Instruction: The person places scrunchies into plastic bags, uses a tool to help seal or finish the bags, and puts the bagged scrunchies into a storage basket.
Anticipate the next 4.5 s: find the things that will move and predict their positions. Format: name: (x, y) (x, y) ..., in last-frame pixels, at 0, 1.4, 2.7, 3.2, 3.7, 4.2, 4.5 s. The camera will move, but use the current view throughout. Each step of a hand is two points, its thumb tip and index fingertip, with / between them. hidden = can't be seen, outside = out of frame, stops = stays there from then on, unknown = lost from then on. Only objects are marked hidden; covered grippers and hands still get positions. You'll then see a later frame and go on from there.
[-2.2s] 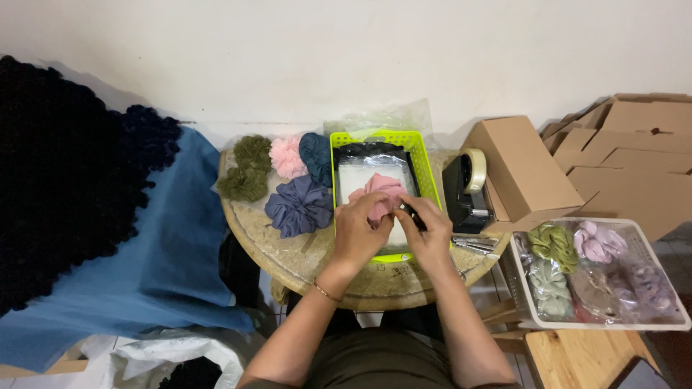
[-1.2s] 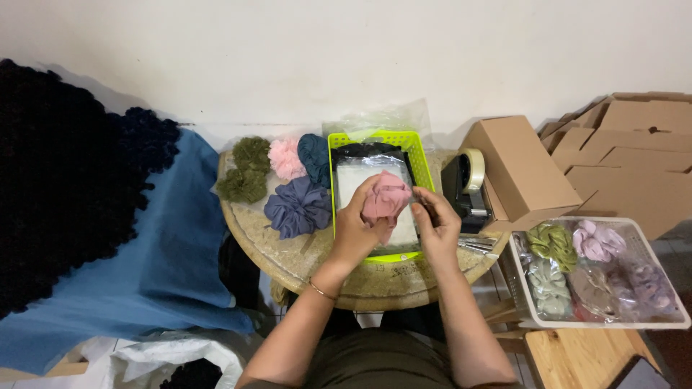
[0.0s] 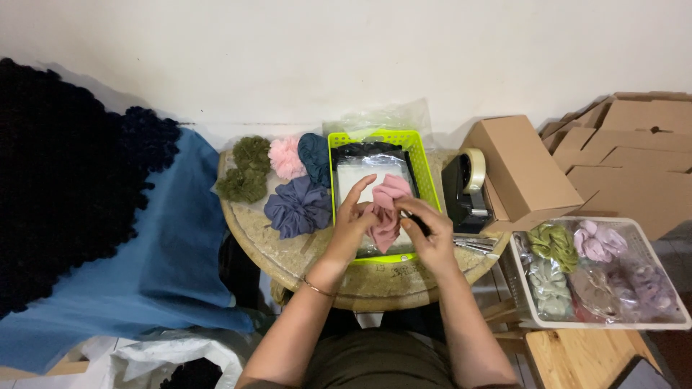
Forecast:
dusty pink fabric scrunchie: (386, 210) (322, 181) (501, 207) (470, 225) (463, 229) (393, 251) (401, 231)
black thread snips: (416, 223) (446, 230) (403, 268) stops
clear plastic bag: (370, 186) (370, 186) (370, 186) (381, 196) (393, 172) (400, 177) (400, 179)
left hand: (376, 221)/(376, 179) (308, 177)/(310, 177) (384, 156)/(394, 152) (376, 161)/(397, 153) (388, 126)/(380, 131) (385, 139)/(374, 129) (384, 145)/(376, 134)
right hand: (400, 215)/(395, 204) (428, 236)/(425, 215) (512, 182)/(505, 180) (477, 219)/(473, 203) (470, 218)/(469, 202) (386, 264)/(382, 211) (392, 227)/(402, 185)

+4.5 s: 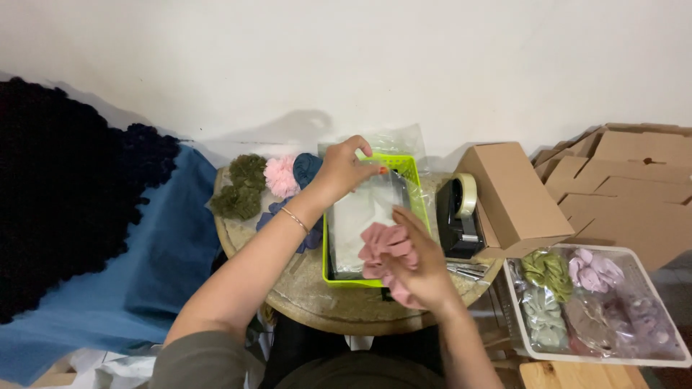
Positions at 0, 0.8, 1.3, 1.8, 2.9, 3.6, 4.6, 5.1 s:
dusty pink fabric scrunchie: (389, 259) (414, 246) (490, 244) (430, 274) (438, 291) (518, 310) (447, 254) (431, 265)
clear plastic bag: (381, 214) (387, 212) (455, 193) (405, 217) (401, 227) (355, 253) (367, 256) (368, 265)
left hand: (377, 171)/(369, 159) (360, 207)/(370, 160) (341, 189)/(352, 157) (371, 186)/(370, 160) (362, 220)/(359, 223) (341, 240)/(362, 206) (375, 244)/(368, 239) (393, 272)/(400, 254)
right hand: (380, 255)/(392, 213) (407, 244)/(415, 236) (487, 233)/(497, 225) (425, 278)/(430, 259) (437, 292)/(439, 270) (515, 309)/(514, 281) (435, 250)/(453, 229) (419, 263)/(420, 249)

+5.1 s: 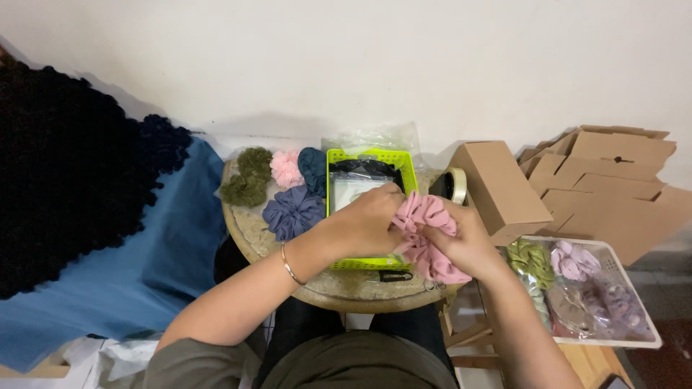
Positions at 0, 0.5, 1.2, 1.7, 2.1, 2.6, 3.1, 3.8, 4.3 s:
dusty pink fabric scrunchie: (429, 234) (429, 223) (421, 208) (390, 215) (383, 212) (380, 206) (383, 205) (369, 188) (385, 231)
clear plastic bag: (377, 224) (388, 217) (399, 214) (387, 209) (386, 205) (383, 203) (385, 201) (371, 185) (383, 227)
left hand: (397, 235)/(402, 223) (413, 213)/(417, 191) (409, 209)/(413, 181) (394, 187)/(401, 167) (366, 175)/(381, 150) (354, 224)/(367, 207) (389, 232)/(386, 207) (354, 188)/(357, 162) (383, 237)/(373, 180)
right hand: (418, 232)/(419, 221) (416, 224)/(411, 200) (427, 209)/(427, 198) (398, 238)/(395, 210) (415, 205)/(415, 210) (413, 182)/(420, 171) (416, 178)/(414, 172) (428, 192)/(428, 179) (388, 213)/(407, 185)

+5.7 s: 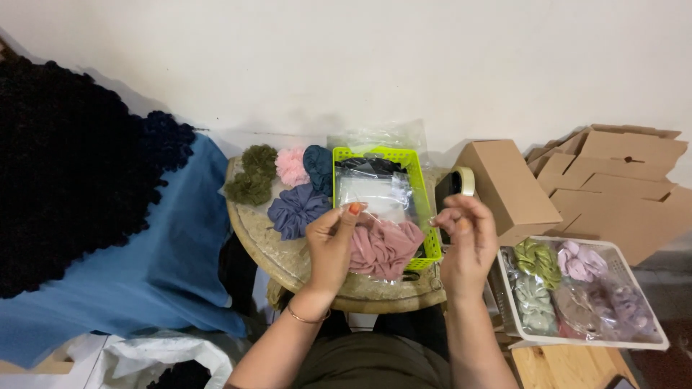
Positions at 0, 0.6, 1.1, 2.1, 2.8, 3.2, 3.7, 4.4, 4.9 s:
dusty pink fabric scrunchie: (383, 249) (385, 260) (387, 261) (416, 231) (404, 252) (388, 256) (391, 274) (387, 275) (384, 276)
clear plastic bag: (385, 240) (388, 250) (387, 251) (416, 225) (404, 246) (390, 248) (391, 267) (388, 267) (385, 269)
left hand: (358, 203)/(368, 208) (362, 211)/(375, 211) (372, 216)/(382, 214) (335, 233)/(349, 237) (396, 254)/(388, 215) (363, 219)/(378, 219) (395, 243)/(395, 237) (385, 238)/(382, 232) (352, 231)/(362, 232)
right hand: (466, 218)/(462, 198) (439, 238)/(446, 238) (414, 230)/(407, 214) (481, 195)/(461, 211) (422, 215)/(417, 228) (465, 223)/(438, 203) (403, 240)/(405, 244) (415, 236)/(416, 241) (432, 237)/(431, 245)

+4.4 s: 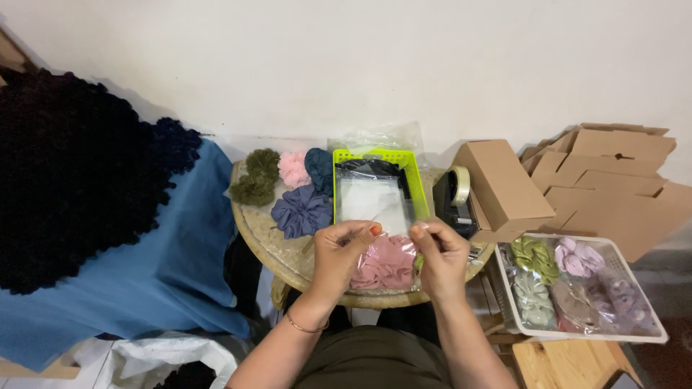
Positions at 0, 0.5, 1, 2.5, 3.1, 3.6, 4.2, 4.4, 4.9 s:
dusty pink fabric scrunchie: (384, 263) (381, 263) (390, 259) (385, 287) (376, 309) (379, 332) (383, 331) (381, 330) (377, 330)
clear plastic bag: (385, 255) (382, 257) (390, 255) (385, 282) (376, 303) (380, 325) (383, 327) (381, 328) (377, 328)
left hand: (381, 227)/(379, 221) (350, 220)/(359, 221) (351, 227)/(357, 221) (389, 250)/(394, 240) (377, 270)/(379, 258) (376, 291)/(384, 283) (373, 299)/(373, 295) (365, 310)/(362, 309) (347, 313)/(338, 323)
right hand: (410, 226)/(411, 231) (426, 226)/(425, 234) (436, 225)/(437, 236) (418, 249)/(409, 229) (386, 277)/(386, 266) (403, 285)/(398, 275) (401, 300)/(401, 292) (408, 300)/(400, 304) (412, 305)/(394, 313)

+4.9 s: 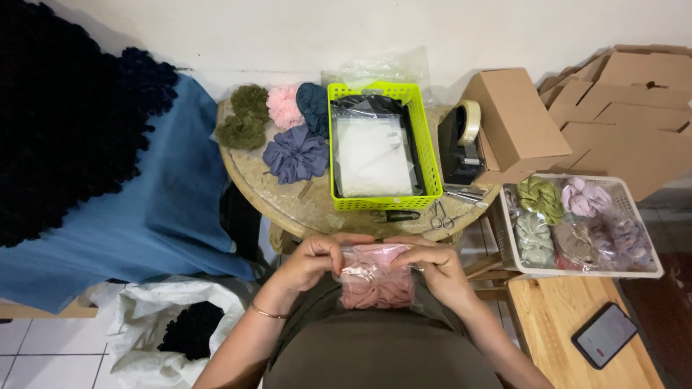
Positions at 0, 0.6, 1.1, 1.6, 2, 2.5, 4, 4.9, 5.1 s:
dusty pink fabric scrunchie: (376, 279) (379, 276) (379, 276) (395, 213) (372, 198) (382, 174) (384, 149) (657, 232) (588, 251)
clear plastic bag: (376, 277) (379, 275) (379, 275) (395, 213) (370, 201) (381, 178) (384, 152) (657, 232) (588, 251)
left hand: (345, 263)/(337, 273) (386, 288)/(392, 234) (372, 286)/(380, 234) (354, 207)/(377, 196) (366, 193)/(368, 165) (382, 164)/(383, 169) (387, 146)/(376, 143) (358, 142)/(362, 128) (358, 142)/(362, 131)
right hand: (413, 253)/(394, 262) (419, 258)/(394, 270) (405, 263)/(406, 256) (412, 226)/(413, 227) (393, 259)/(399, 206) (361, 206)/(367, 152) (400, 150)/(412, 129) (663, 250)/outside (599, 252)/(616, 261)

